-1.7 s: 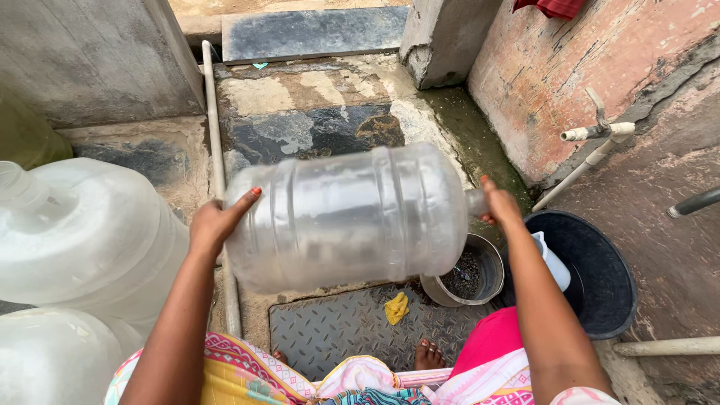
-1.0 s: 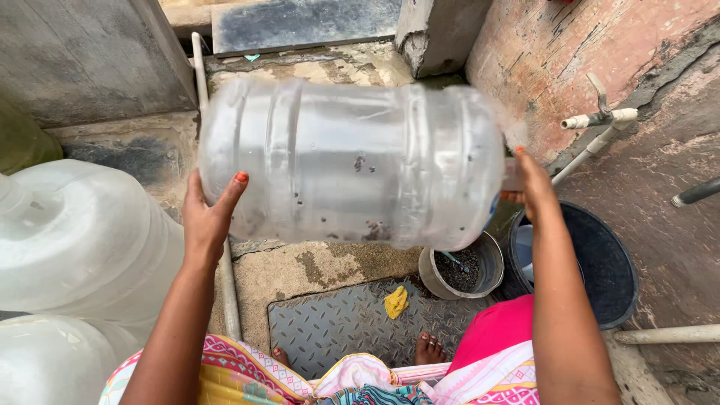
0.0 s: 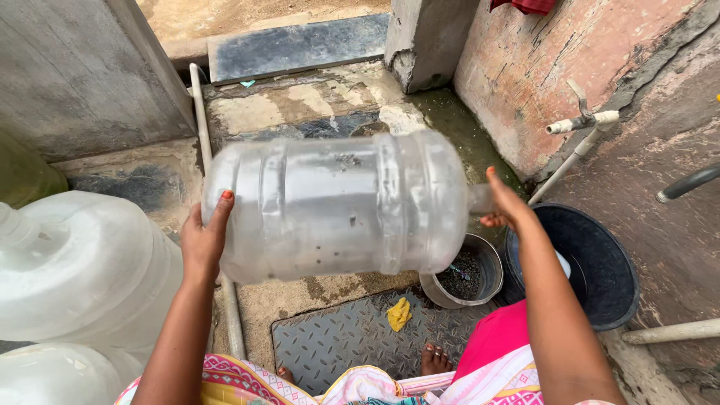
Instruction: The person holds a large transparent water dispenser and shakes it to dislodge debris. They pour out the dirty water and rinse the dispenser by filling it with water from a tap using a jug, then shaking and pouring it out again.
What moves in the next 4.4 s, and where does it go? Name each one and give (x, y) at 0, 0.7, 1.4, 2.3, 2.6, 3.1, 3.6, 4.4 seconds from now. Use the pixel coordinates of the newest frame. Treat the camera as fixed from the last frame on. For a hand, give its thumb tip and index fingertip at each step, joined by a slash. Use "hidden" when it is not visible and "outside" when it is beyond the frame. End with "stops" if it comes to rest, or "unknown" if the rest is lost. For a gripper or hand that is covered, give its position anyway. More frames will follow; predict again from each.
large clear water bottle with blue lettering: (338, 206) (350, 149) (334, 143) (346, 206) (374, 144) (363, 218) (343, 163) (336, 211)
left hand: (234, 205)/(209, 208) (219, 254)/(173, 187) (184, 199)/(172, 163) (234, 212)/(202, 201) (212, 267)/(149, 195) (238, 199)/(219, 225) (187, 164)/(176, 179) (218, 178)/(209, 200)
right hand: (492, 173)/(477, 198) (554, 149)/(531, 136) (537, 141)/(514, 140) (494, 171)/(485, 187) (511, 131)/(493, 126) (478, 169)/(476, 195) (507, 132)/(492, 138) (471, 174)/(472, 202)

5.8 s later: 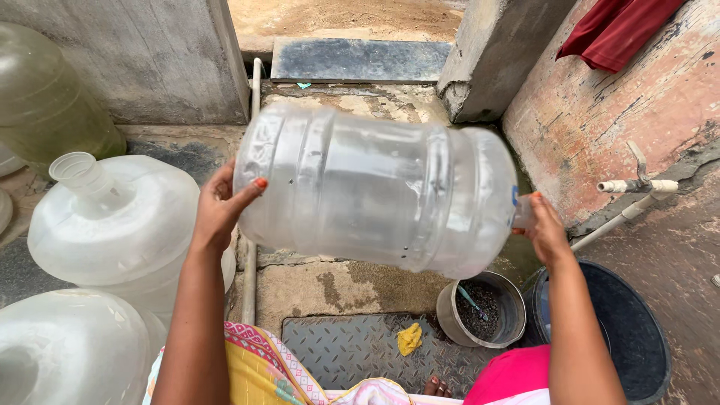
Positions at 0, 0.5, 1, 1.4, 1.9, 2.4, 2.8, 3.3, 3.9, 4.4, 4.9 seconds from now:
large clear water bottle with blue lettering: (376, 189) (399, 179) (389, 202) (437, 160) (386, 252) (383, 235) (382, 190) (410, 162) (391, 236) (387, 241) (385, 240)
left hand: (260, 185)/(252, 165) (291, 190)/(264, 162) (288, 190)/(267, 172) (310, 238)/(278, 162) (311, 203)/(277, 218) (309, 200)/(272, 206) (285, 182)/(253, 159) (298, 211)/(268, 162) (313, 204)/(278, 216) stops
right hand: (537, 194)/(519, 198) (582, 203)/(551, 201) (549, 208)/(530, 220) (619, 198)/(584, 182) (514, 236)/(507, 270) (513, 231)/(507, 255) (537, 206)/(521, 211) (582, 201)/(556, 190) (525, 227)/(522, 247) (518, 232)/(518, 248) (514, 234)/(515, 251)

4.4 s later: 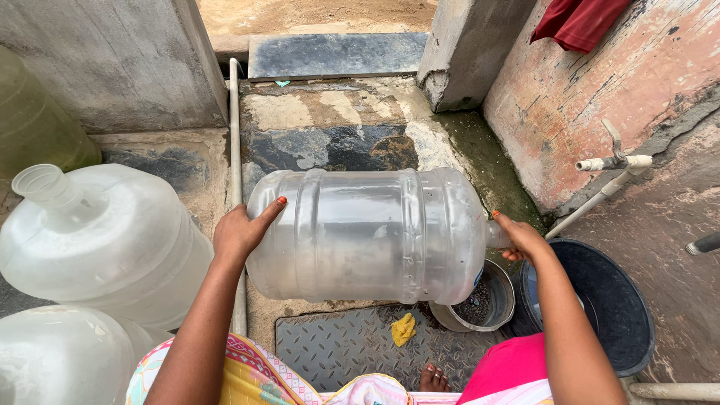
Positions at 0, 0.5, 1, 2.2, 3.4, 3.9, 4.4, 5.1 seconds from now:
large clear water bottle with blue lettering: (367, 236) (365, 235) (365, 235) (361, 227) (374, 221) (387, 212) (399, 155) (385, 136)
left hand: (284, 204)/(252, 222) (285, 204)/(252, 221) (284, 203)/(251, 219) (280, 199)/(249, 211) (259, 199)/(267, 207) (289, 185)/(273, 199) (239, 224)/(239, 173) (225, 189)/(229, 157)
right hand: (497, 215)/(499, 231) (493, 217)/(496, 233) (491, 219)/(493, 235) (494, 210)/(490, 223) (536, 185)/(536, 178) (538, 180)/(535, 187) (608, 184)/(563, 170) (592, 177)/(575, 165)

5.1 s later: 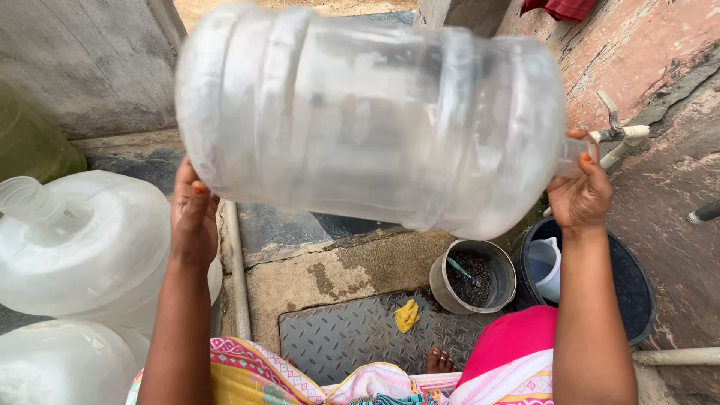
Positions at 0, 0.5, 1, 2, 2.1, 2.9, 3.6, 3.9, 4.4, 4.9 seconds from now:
large clear water bottle with blue lettering: (371, 121) (358, 157) (356, 141) (369, 176) (383, 116) (342, 209) (360, 196) (350, 222) (348, 219) (347, 203)
left hand: (204, 187)/(209, 152) (244, 177)/(208, 168) (201, 179)/(207, 152) (251, 197)/(236, 172) (203, 200)/(201, 138) (249, 188)/(218, 184) (261, 180)/(237, 179) (255, 184)/(222, 195) (256, 185)/(223, 196) (239, 182)/(215, 199)
right hand: (588, 154)/(569, 142) (531, 164)/(505, 175) (545, 155)/(509, 157) (535, 168)/(524, 173) (597, 158)/(576, 152) (483, 194)/(472, 209) (517, 179)/(489, 198) (492, 190)/(470, 227) (486, 192)/(471, 227) (531, 158)/(490, 183)

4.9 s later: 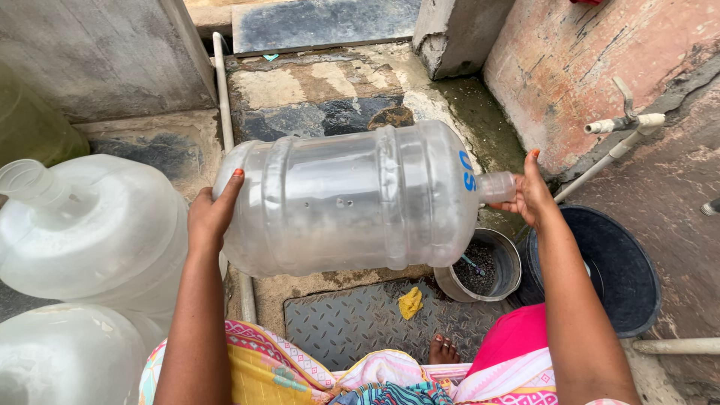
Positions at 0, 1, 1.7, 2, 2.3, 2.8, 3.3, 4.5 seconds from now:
large clear water bottle with blue lettering: (349, 199) (353, 219) (356, 228) (362, 225) (364, 224) (343, 222) (350, 221) (347, 236)
left hand: (240, 177)/(215, 195) (247, 197)/(231, 218) (258, 193)/(230, 210) (260, 184)/(232, 202) (255, 180)/(228, 199) (239, 176)/(209, 197) (243, 179)/(214, 195) (242, 185)/(214, 204)
right hand: (537, 153)/(495, 179) (495, 195)/(493, 185) (501, 211)/(497, 206) (511, 212)/(505, 205) (497, 212)/(495, 209) (476, 216)/(471, 213) (478, 214)/(474, 213) (469, 228)/(465, 225)

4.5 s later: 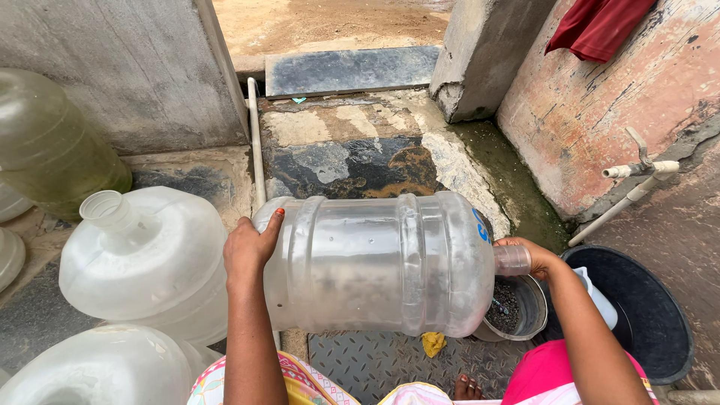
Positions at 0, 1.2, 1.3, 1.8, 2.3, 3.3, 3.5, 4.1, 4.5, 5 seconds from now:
large clear water bottle with blue lettering: (376, 263) (386, 208) (383, 231) (399, 187) (385, 232) (373, 249) (388, 236) (381, 248) (341, 250) (354, 254)
left hand: (281, 214)/(252, 231) (281, 201)/(260, 196) (288, 205)/(260, 213) (294, 219)/(270, 178) (302, 207)/(279, 202) (310, 214)/(264, 215) (303, 210)/(264, 218) (379, 232)/(360, 195) (340, 195)/(346, 204) (387, 239)/(357, 210)
right hand: (492, 257)/(488, 254) (540, 223)/(529, 212) (529, 228)/(517, 221) (578, 208)/(563, 200) (524, 219)/(508, 230) (511, 245)/(494, 253) (545, 223)/(539, 223) (370, 201)/(375, 196) (331, 204)/(339, 196) (377, 129)/(422, 64)

